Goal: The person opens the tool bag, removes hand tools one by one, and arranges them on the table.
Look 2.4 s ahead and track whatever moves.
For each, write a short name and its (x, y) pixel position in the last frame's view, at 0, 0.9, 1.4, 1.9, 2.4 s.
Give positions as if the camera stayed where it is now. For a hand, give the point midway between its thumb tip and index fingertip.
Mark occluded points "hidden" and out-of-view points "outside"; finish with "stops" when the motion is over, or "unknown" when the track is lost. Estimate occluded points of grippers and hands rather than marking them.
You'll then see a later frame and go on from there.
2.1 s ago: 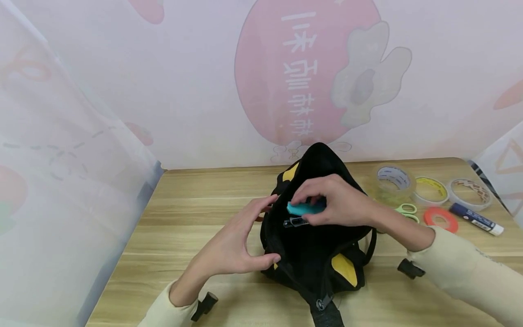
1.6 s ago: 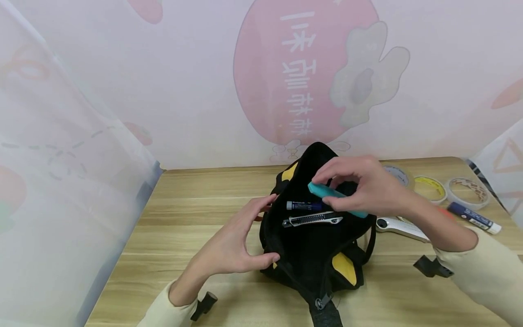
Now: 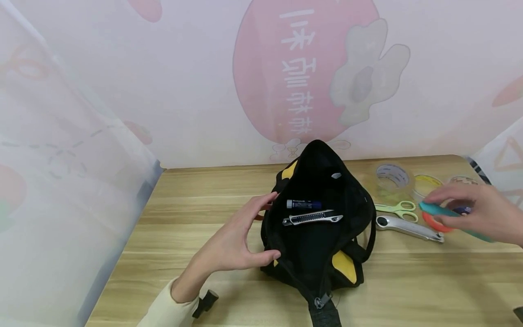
teal knife with sheath: (456, 221) (488, 236) (483, 238) (481, 243) (480, 245)
right hand: (419, 211) (448, 221) (447, 233) (437, 232) (405, 209)

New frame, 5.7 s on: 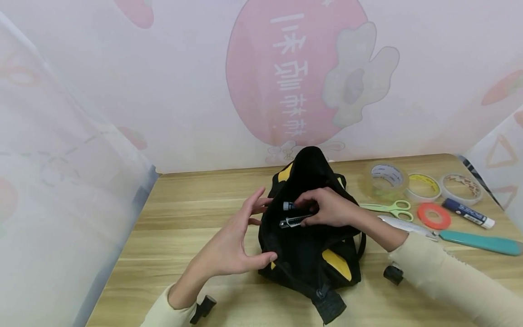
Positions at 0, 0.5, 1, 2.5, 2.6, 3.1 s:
black and silver utility knife: (302, 220) (306, 222) (304, 223) (320, 189) (326, 187) (368, 184)
right hand: (288, 215) (286, 222) (288, 221) (306, 190) (312, 189) (350, 186)

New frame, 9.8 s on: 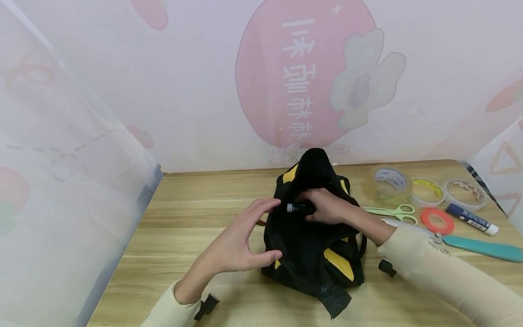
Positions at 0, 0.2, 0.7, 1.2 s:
blue and white glue stick: (302, 208) (302, 209) (303, 211) (315, 204)
right hand: (290, 210) (291, 211) (293, 211) (303, 204)

